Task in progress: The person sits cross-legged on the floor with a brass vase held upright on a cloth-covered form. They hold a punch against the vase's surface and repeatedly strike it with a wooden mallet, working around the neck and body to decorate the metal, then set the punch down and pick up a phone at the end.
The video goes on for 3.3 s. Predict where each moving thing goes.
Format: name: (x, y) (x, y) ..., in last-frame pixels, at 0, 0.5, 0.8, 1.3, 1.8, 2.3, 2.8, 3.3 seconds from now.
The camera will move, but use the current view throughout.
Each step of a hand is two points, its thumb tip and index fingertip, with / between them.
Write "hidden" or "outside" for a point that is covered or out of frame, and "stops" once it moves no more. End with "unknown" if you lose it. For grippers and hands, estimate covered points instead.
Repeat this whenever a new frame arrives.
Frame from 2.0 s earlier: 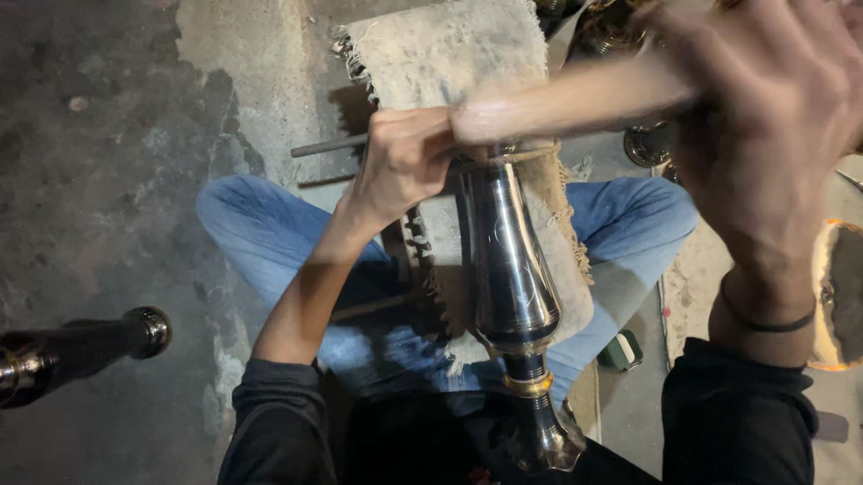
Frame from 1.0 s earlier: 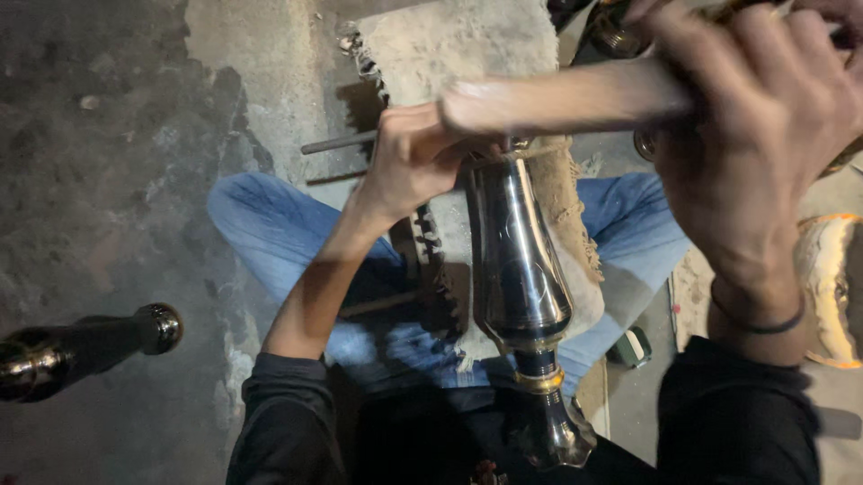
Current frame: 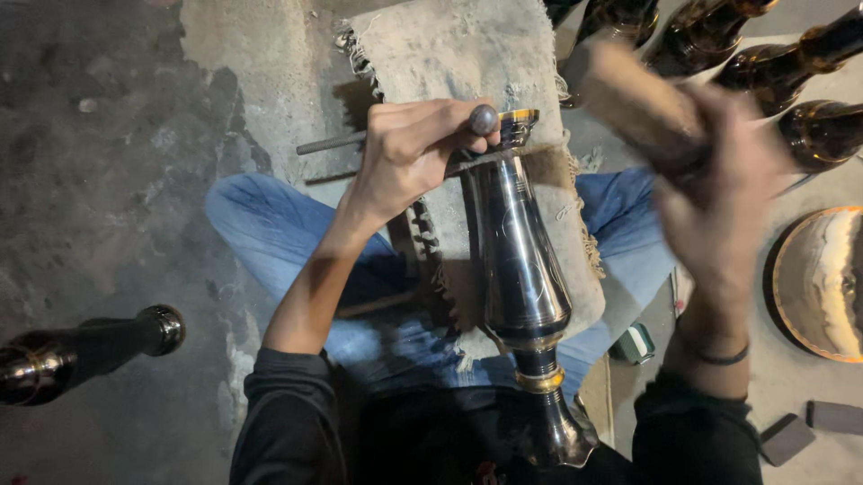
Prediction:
dark brass vase with gold bands: (525, 283) (525, 283) (525, 283) (525, 283) (525, 283) (525, 287) (534, 280) (579, 247)
wooden mallet stick: (661, 121) (604, 112) (636, 102) (631, 144) (621, 242) (604, 338) stops
metal punch with red grip: (481, 127) (463, 129) (453, 130) (410, 128) (322, 247) (377, 234) (405, 151) (365, 78)
grey rope strap: (502, 155) (502, 155) (502, 155) (502, 155) (502, 155) (502, 155) (505, 162) (465, 102)
left hand: (484, 130)/(496, 108) (454, 135)/(451, 134) (453, 126)/(464, 115) (425, 135)/(428, 127) (353, 260)/(343, 242) (398, 238)/(389, 233) (437, 175)/(430, 138) (391, 80)/(377, 66)
right hand: (661, 154)/(687, 87) (713, 125)/(674, 72) (727, 119)/(685, 63) (706, 160)/(682, 81) (611, 278)/(641, 245) (589, 457)/(600, 410) (615, 447)/(622, 426) (720, 350)/(763, 342)

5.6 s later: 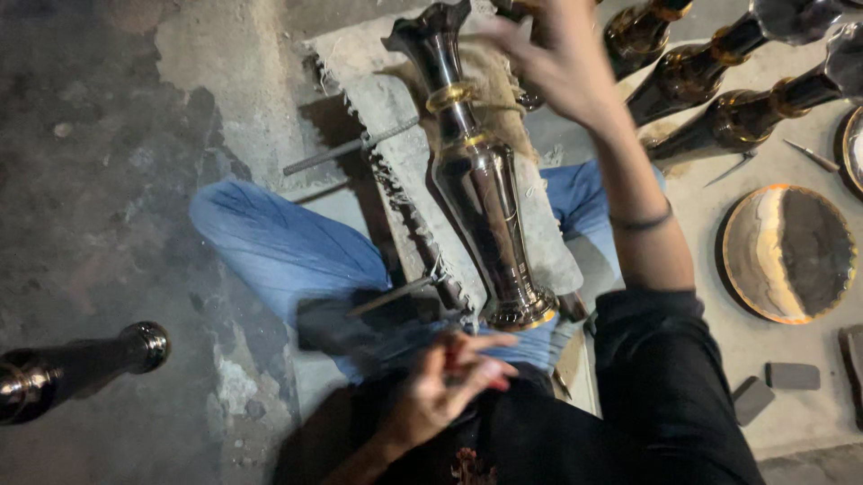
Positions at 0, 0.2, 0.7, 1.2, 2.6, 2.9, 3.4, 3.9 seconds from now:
metal punch with red grip: (465, 364) (382, 366) (422, 316) (374, 323) (345, 63) (355, 263) (268, 258) (257, 198)
grey rope strap: (488, 108) (488, 108) (488, 108) (488, 108) hidden (470, 247) (460, 290) (458, 269)
left hand: (487, 365)/(469, 348) (445, 353)/(408, 360) (449, 311)/(428, 304) (411, 300)/(379, 311) (389, 54)/(363, 55) (416, 256)/(389, 255) (297, 240)/(266, 245) (274, 156)/(252, 149)
right hand: (504, 25)/outside (605, 117)/(605, 112) (557, 251)/(562, 232) (536, 265)/(538, 247) outside (538, 242)/(539, 223) (534, 294)/(539, 275) (630, 205)/(676, 176)

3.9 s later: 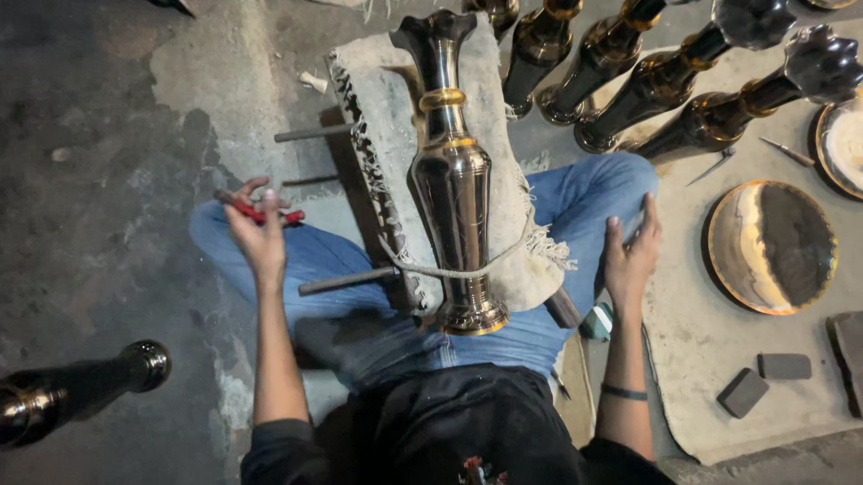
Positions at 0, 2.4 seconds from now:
metal punch with red grip: (254, 212) (278, 206)
left hand: (269, 171)/(248, 166) (298, 180)/(285, 165)

